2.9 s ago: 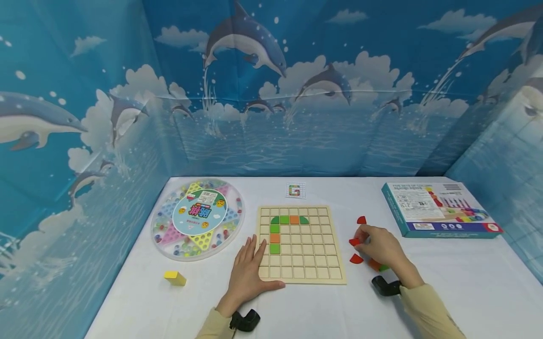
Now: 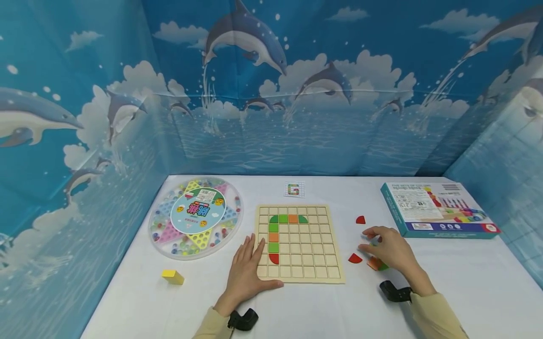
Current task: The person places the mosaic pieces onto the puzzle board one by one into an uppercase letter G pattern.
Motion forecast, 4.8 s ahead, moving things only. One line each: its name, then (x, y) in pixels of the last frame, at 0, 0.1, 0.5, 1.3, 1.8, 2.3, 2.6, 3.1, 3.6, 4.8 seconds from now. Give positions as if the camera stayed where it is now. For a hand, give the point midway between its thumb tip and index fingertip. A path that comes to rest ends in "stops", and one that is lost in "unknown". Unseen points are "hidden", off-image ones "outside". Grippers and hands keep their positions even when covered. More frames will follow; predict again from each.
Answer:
green square tile: (373, 248) (373, 248) (374, 246) (336, 243) (296, 248) (284, 255) stops
orange square tile: (373, 264) (373, 264) (373, 264) (373, 264) (373, 264) (373, 264) (373, 264) (373, 264) hidden (347, 253)
right hand: (368, 243) (375, 245) (378, 248) (342, 245) (304, 251) (293, 255) (294, 258) (299, 256) (357, 246) (352, 254)

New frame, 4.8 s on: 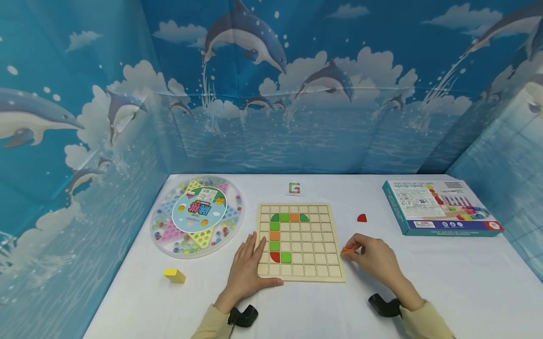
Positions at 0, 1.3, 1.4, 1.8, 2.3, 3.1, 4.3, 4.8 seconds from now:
orange square tile: (348, 251) (298, 257) stops
red quarter-circle tile: (356, 257) (356, 257) (356, 257) (356, 257) (356, 256) (356, 254) (311, 254) (309, 256)
right hand: (353, 253) (305, 256) (305, 256) (306, 258) (336, 249) (363, 257) (316, 258) (314, 257)

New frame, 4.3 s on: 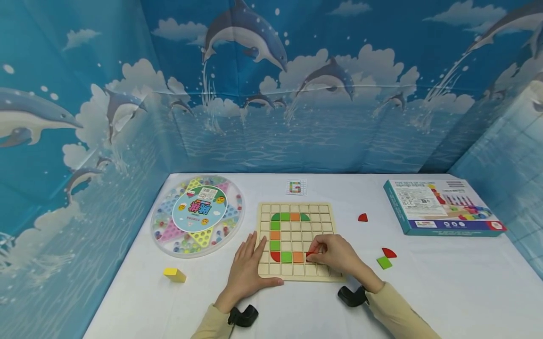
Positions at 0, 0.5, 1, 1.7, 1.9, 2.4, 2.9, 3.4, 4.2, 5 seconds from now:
green square tile: (384, 263) (384, 263) (384, 263) (383, 261) (383, 260) (384, 260) (373, 262) (325, 243) (308, 246) (307, 247)
right hand: (317, 257) (315, 256) (317, 256) (383, 261) (391, 266) (396, 265) (382, 263) (336, 244) (318, 245) (318, 246)

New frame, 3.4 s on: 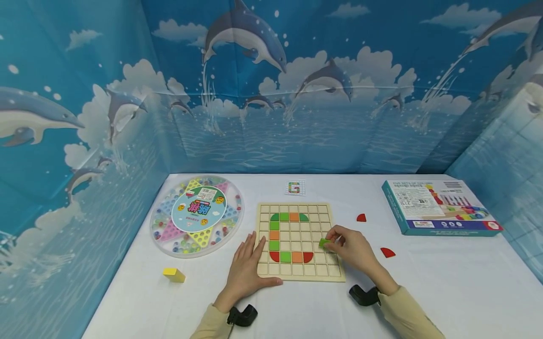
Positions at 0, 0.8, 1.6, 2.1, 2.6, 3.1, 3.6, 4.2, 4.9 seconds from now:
green square tile: (324, 243) (307, 246) stops
red quarter-circle tile: (361, 218) (361, 218) (361, 218) (361, 218) (361, 218) (363, 222) (363, 225) (317, 228) (306, 234)
right hand: (335, 243) (317, 244) (317, 246) (345, 228) (370, 220) (372, 225) (369, 227) (324, 231) (312, 234)

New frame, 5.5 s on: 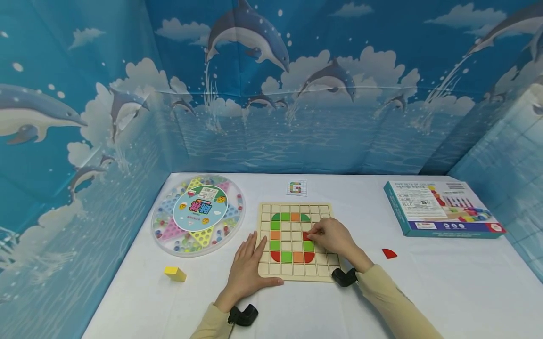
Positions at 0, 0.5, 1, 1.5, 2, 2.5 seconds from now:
red quarter-circle tile: (389, 253) (389, 253) (389, 252) (390, 255) (374, 245) (316, 233)
right hand: (316, 237) (352, 236) (391, 253) (393, 256) (379, 247) (323, 236)

